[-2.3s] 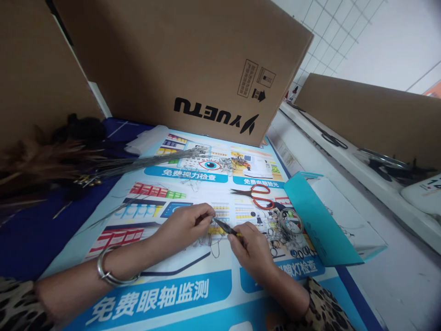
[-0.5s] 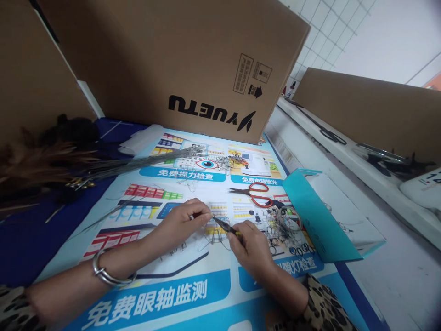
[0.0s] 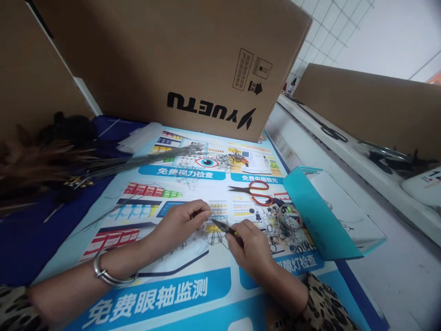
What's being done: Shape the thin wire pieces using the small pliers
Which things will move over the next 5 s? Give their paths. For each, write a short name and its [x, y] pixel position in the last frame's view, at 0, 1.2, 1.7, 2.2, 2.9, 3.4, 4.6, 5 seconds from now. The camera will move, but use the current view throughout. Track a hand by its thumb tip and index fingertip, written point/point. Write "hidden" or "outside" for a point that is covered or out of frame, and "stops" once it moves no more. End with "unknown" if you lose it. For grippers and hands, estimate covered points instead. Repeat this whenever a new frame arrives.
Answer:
small needle-nose pliers: [227, 229] [227, 228] [236, 222] [233, 224] [231, 226] [231, 225] [233, 221] [227, 226]
right hand: [230, 235]/[231, 232] [231, 235]/[231, 230] [239, 228]/[239, 224] [236, 230]/[237, 225] [235, 233]/[236, 227] [235, 232]/[235, 226] [238, 229]/[237, 224] [230, 232]/[232, 226]

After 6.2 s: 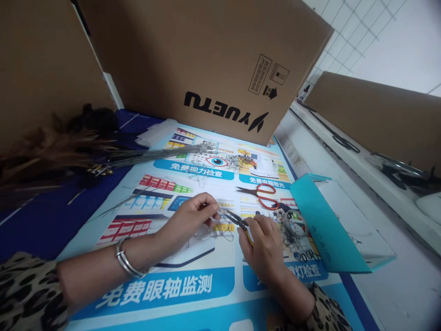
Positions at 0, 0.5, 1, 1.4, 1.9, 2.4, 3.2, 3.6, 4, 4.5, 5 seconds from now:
small needle-nose pliers: [238, 220] [237, 223] [239, 223] [239, 222] [241, 221] [240, 221] [241, 226] [240, 231] stops
thin wire piece: [220, 214] [221, 217] [222, 216] [223, 217] [226, 219] [225, 219] [224, 221] [223, 223] [222, 223] stops
left hand: [220, 204]/[217, 210] [222, 207]/[218, 214] [222, 207]/[219, 216] [224, 210]/[221, 217] [225, 214]/[222, 220] [225, 213]/[223, 219] [224, 214]/[221, 221] [224, 214]/[220, 221] [222, 215]/[218, 221] [218, 216]/[213, 221] [220, 212]/[218, 211]
right hand: [242, 230]/[244, 222] [240, 229]/[242, 223] [241, 230]/[244, 224] [242, 229]/[245, 225] [244, 229]/[248, 224] [246, 230]/[247, 227] [245, 233]/[247, 229] [244, 237]/[245, 236] stops

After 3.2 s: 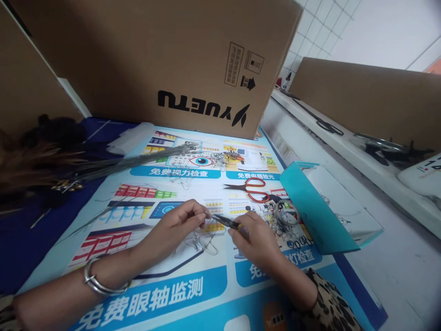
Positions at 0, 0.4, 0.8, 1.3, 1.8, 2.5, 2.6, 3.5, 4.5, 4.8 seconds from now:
left hand: [207, 213]/[204, 221] [206, 214]/[203, 222] [206, 215]/[202, 221] [202, 216]/[197, 222] [205, 212]/[203, 211] [207, 215]/[211, 214] [207, 216]/[210, 215] [206, 211]/[204, 217] stops

